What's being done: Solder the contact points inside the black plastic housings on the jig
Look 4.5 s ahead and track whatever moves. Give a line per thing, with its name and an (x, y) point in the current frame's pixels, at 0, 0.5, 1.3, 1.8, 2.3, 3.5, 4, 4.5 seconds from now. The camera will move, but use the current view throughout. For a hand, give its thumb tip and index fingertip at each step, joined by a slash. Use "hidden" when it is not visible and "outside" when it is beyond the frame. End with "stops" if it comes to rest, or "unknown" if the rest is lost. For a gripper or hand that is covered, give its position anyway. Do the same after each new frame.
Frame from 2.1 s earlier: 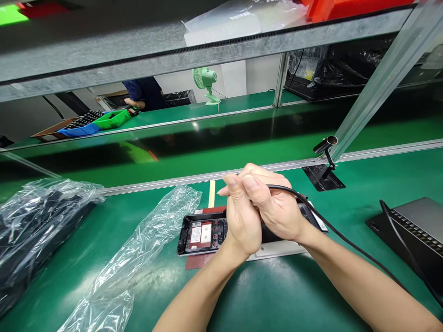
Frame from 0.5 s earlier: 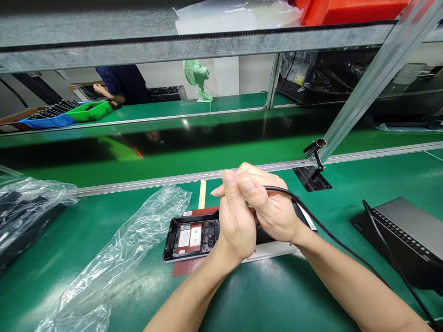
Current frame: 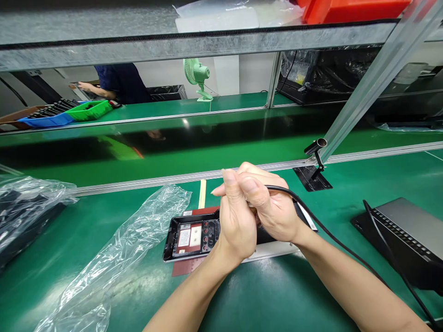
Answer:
left hand: (239, 169)/(261, 194) (236, 171)/(262, 193) (236, 172)/(262, 189) (233, 170)/(258, 190) (224, 176)/(268, 192) (225, 173)/(266, 201) (237, 171)/(247, 207) (223, 165)/(261, 190)
right hand: (239, 181)/(213, 198) (241, 180)/(214, 196) (242, 179)/(217, 194) (240, 178)/(215, 190) (243, 182)/(214, 191) (245, 186)/(222, 198) (247, 184)/(218, 184) (239, 181)/(215, 191)

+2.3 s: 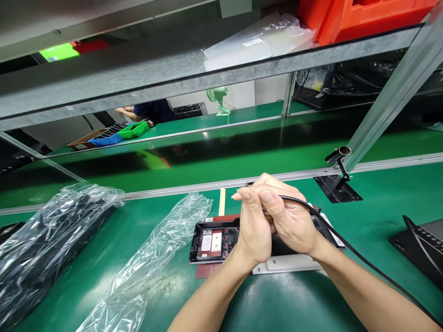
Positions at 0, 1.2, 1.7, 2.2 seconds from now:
left hand: (245, 188)/(285, 203) (246, 185)/(284, 212) (256, 184)/(266, 216) (244, 178)/(278, 201)
right hand: (262, 194)/(236, 201) (263, 197)/(242, 207) (265, 196)/(239, 195) (258, 193)/(236, 201)

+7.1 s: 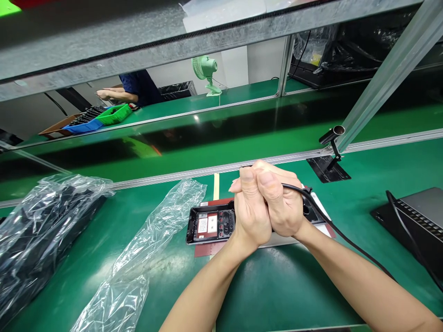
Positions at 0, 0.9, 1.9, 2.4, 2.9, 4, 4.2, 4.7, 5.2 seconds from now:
yellow-handled corded soldering iron: (267, 198) (267, 198) (248, 209) stops
left hand: (253, 173)/(270, 189) (258, 170)/(278, 187) (262, 242)/(245, 196) stops
right hand: (261, 174)/(231, 193) (264, 171)/(233, 184) (269, 171)/(262, 205) (270, 168)/(261, 204) (269, 169)/(262, 207) (277, 170)/(261, 209) (272, 171)/(261, 209) (275, 170)/(261, 208) (272, 172)/(260, 210)

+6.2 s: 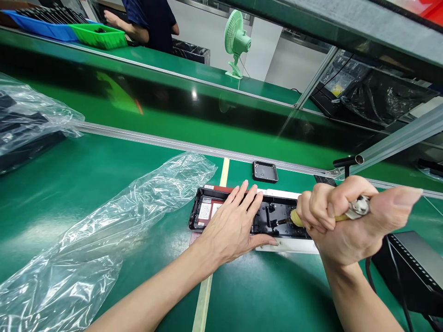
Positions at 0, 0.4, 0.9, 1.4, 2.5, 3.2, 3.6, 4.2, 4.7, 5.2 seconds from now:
yellow-handled corded soldering iron: (323, 213) (323, 214) (324, 214) (323, 214) (326, 214) (326, 214) (325, 215) (336, 215) stops
right hand: (427, 182)/(339, 218) (430, 181)/(338, 217) (439, 184)/(338, 217) outside/(339, 217) (432, 177)/(342, 217) (434, 177)/(343, 216) (435, 181)/(344, 216) (422, 176)/(344, 214) (437, 175)/(346, 213) (431, 175)/(346, 213)

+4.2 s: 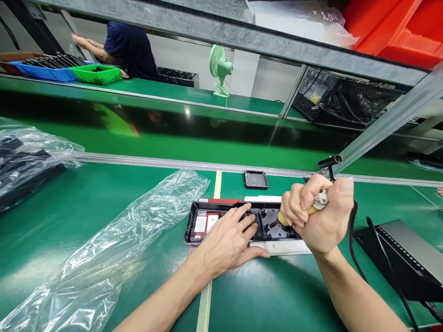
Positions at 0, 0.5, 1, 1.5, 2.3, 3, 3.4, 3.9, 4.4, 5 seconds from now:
yellow-handled corded soldering iron: (302, 210) (301, 211) (301, 210) (301, 209) (301, 209) (301, 210) (302, 209) (303, 205) (308, 190) (298, 186)
right hand: (349, 171)/(310, 208) (356, 169)/(311, 208) (352, 170)/(311, 207) (353, 170)/(310, 207) (353, 167)/(314, 208) (356, 168)/(313, 208) (353, 167)/(311, 206) (354, 161)/(314, 204) (368, 144)/(319, 186) (346, 145)/(306, 181)

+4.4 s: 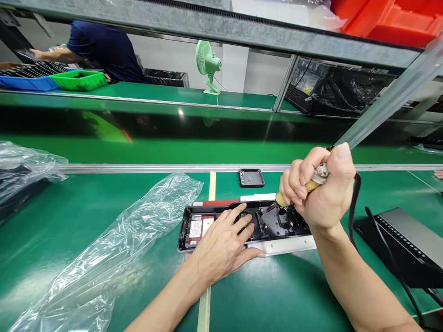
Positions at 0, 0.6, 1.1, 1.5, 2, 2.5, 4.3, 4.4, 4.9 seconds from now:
yellow-handled corded soldering iron: (299, 188) (289, 184) (286, 181) (296, 179) (298, 175) (300, 175) (289, 178) (290, 179) (298, 177)
left hand: (264, 255)/(255, 227) (263, 255)/(255, 227) (261, 254)/(255, 227) (259, 256)/(255, 227) (257, 259)/(257, 226) (232, 195)/(243, 201) unknown
right hand: (359, 134)/(311, 183) (336, 136)/(298, 178) (315, 137)/(289, 173) (310, 142)/(288, 176) (308, 142)/(287, 176) (307, 141)/(285, 177) (281, 142)/(257, 153) (281, 143)/(258, 152) (296, 136)/(263, 159)

